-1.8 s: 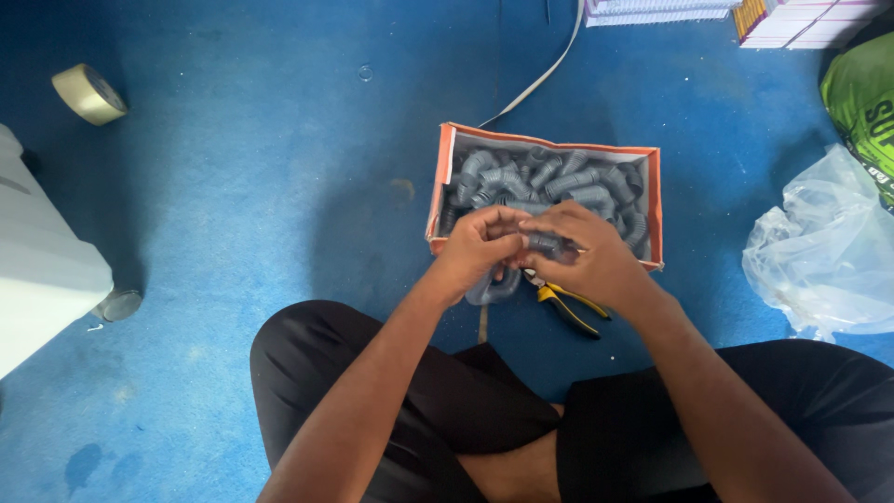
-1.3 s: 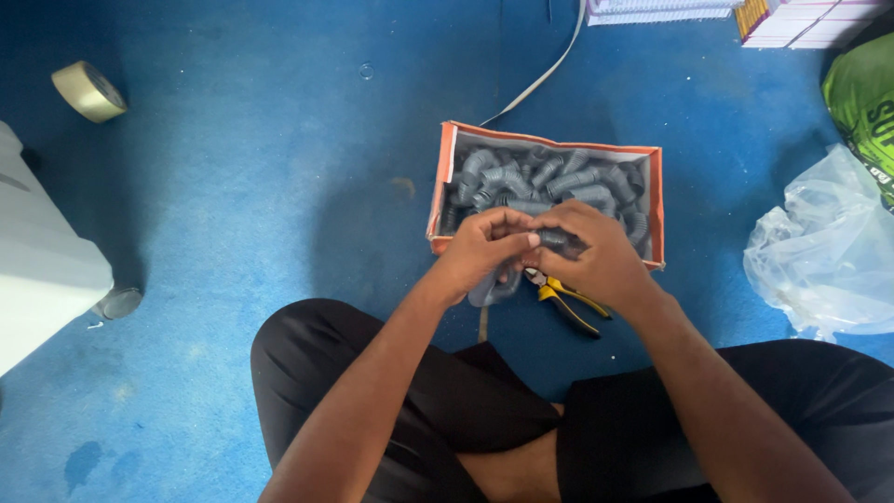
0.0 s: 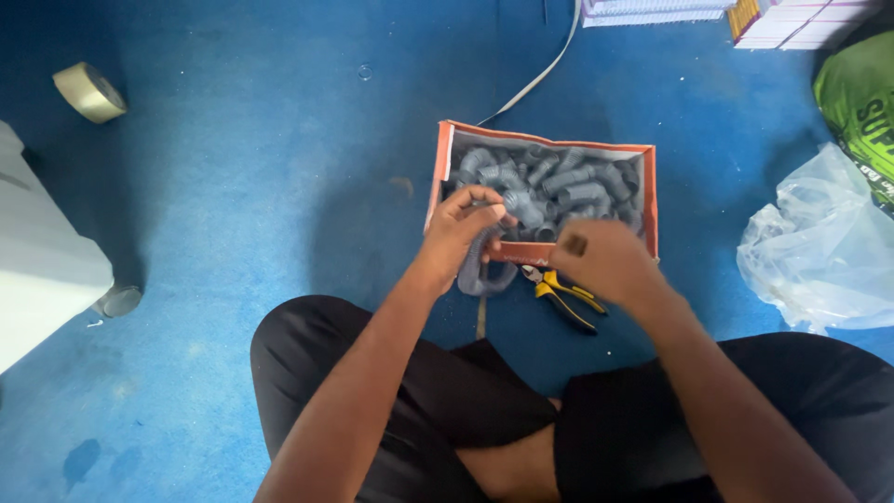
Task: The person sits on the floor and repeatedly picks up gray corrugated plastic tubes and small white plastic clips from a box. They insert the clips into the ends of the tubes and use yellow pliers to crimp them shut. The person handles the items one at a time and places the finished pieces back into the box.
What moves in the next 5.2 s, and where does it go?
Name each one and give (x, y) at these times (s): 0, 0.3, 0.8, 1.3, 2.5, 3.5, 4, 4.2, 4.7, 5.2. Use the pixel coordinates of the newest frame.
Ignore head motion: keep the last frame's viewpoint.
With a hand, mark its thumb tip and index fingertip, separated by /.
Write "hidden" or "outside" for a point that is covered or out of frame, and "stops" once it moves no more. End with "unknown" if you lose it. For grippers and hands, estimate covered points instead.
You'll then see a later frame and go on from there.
gray corrugated plastic tube: (474, 257) (472, 257) (470, 254) (473, 250) (476, 257) (474, 256) (475, 256) (471, 253) (479, 244) (460, 242)
yellow and black pliers: (557, 291) (551, 288) (548, 284) (544, 273) (539, 263) (533, 258) (536, 255) (541, 263) (546, 290) (552, 286)
left hand: (500, 209)/(500, 203) (492, 203)/(493, 199) (486, 202)/(488, 199) (483, 202)/(486, 198) (493, 207)/(498, 200) (492, 201)/(502, 195) (492, 201)/(501, 194) (486, 197)/(492, 185) (490, 184)/(491, 174) (471, 185)/(472, 185)
right hand: (554, 258)/(563, 256) (553, 325)/(572, 304) (549, 314)/(566, 304) (560, 268)/(555, 283) (541, 265)/(529, 276) (518, 257)/(518, 265) (523, 260)/(515, 266) (532, 273)/(526, 271) (548, 314)/(561, 309) (554, 311)/(565, 298)

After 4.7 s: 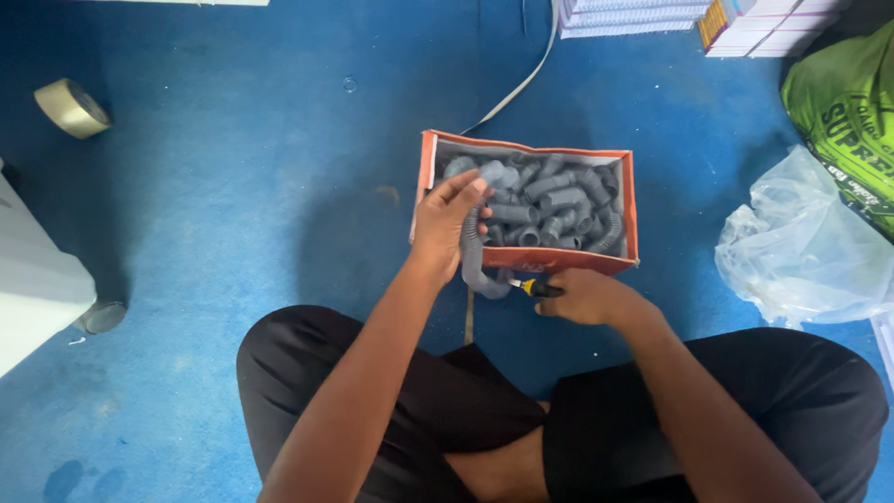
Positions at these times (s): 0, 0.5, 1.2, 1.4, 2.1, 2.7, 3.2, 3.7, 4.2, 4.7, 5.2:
gray corrugated plastic tube: (471, 243) (452, 242) (502, 244) (499, 241) (510, 239) (486, 244) (489, 254) stops
left hand: (481, 183)/(482, 173) (462, 184)/(463, 184) (502, 200)/(504, 187) (498, 200)/(506, 189) (515, 223)/(524, 215) (492, 211)/(512, 206) (515, 221)/(523, 220) (522, 226)/(525, 223) (526, 234)/(528, 230) (521, 235)/(525, 229) (510, 235)/(520, 233)
right hand: (540, 312)/(554, 307) (546, 309)/(557, 296) (497, 295)/(502, 261) (495, 279)/(507, 261) (497, 275)/(508, 246) (535, 241)/(535, 209) (529, 239)/(527, 230) (539, 233)/(533, 230) (539, 235)/(534, 236) (543, 229)/(536, 229) (534, 237)/(528, 237)

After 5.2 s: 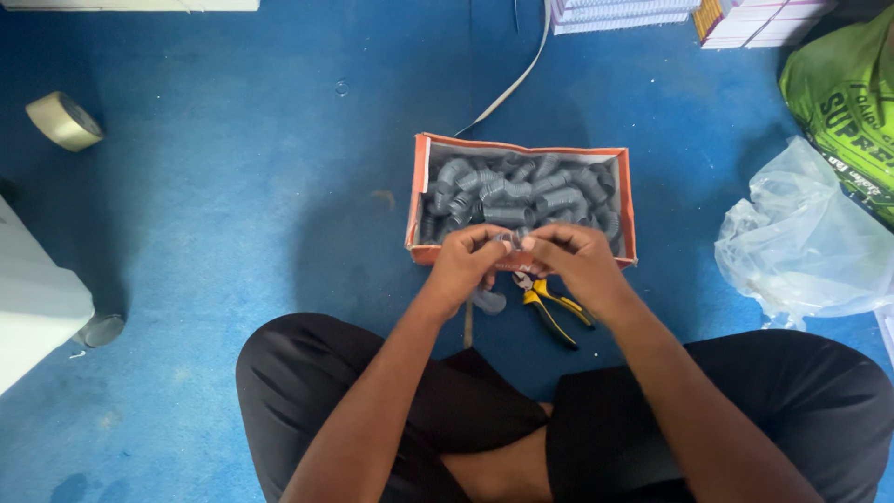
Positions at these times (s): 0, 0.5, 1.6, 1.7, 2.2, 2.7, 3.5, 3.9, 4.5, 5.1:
left hand: (506, 244)/(516, 241) (508, 246)/(515, 244) (510, 246)/(521, 245) (511, 247)/(520, 249) (516, 253)/(522, 250) (521, 251)/(528, 248) (510, 250)/(518, 247) (514, 257)/(522, 251) (523, 257)/(529, 249) (510, 251)/(520, 241)
right hand: (531, 245)/(525, 245) (515, 270)/(520, 213) (525, 262)/(525, 234) (522, 264)/(523, 237) (519, 274)/(514, 237) (523, 261)/(523, 235) (525, 268)/(521, 238) (519, 278)/(508, 242) (525, 267)/(524, 242) (526, 259)/(526, 232)

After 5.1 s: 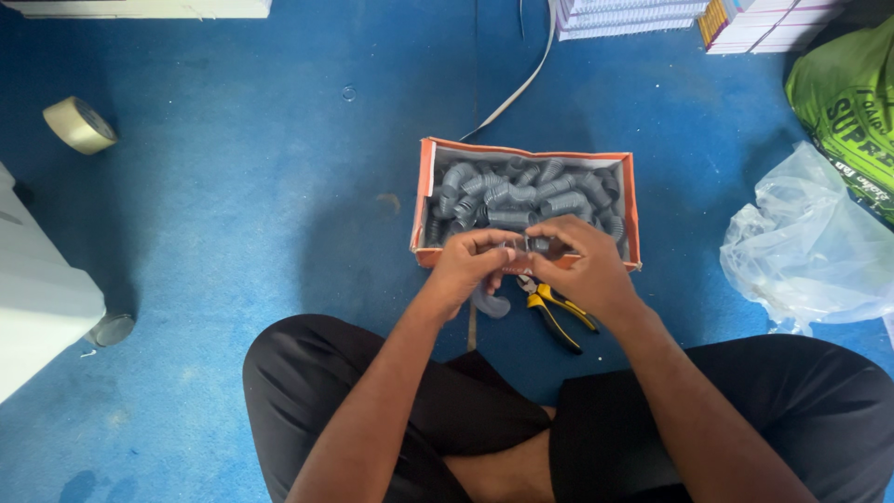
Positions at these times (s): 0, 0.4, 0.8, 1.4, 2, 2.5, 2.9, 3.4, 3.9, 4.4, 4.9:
right hand: (529, 260)/(528, 233) (526, 273)/(522, 237) (520, 276)/(513, 244) (526, 262)/(528, 236) (525, 273)/(520, 241) (513, 283)/(506, 245) (522, 279)/(515, 248) (529, 262)/(530, 238) (528, 274)/(523, 244) (519, 287)/(510, 249) (526, 273)/(526, 245)

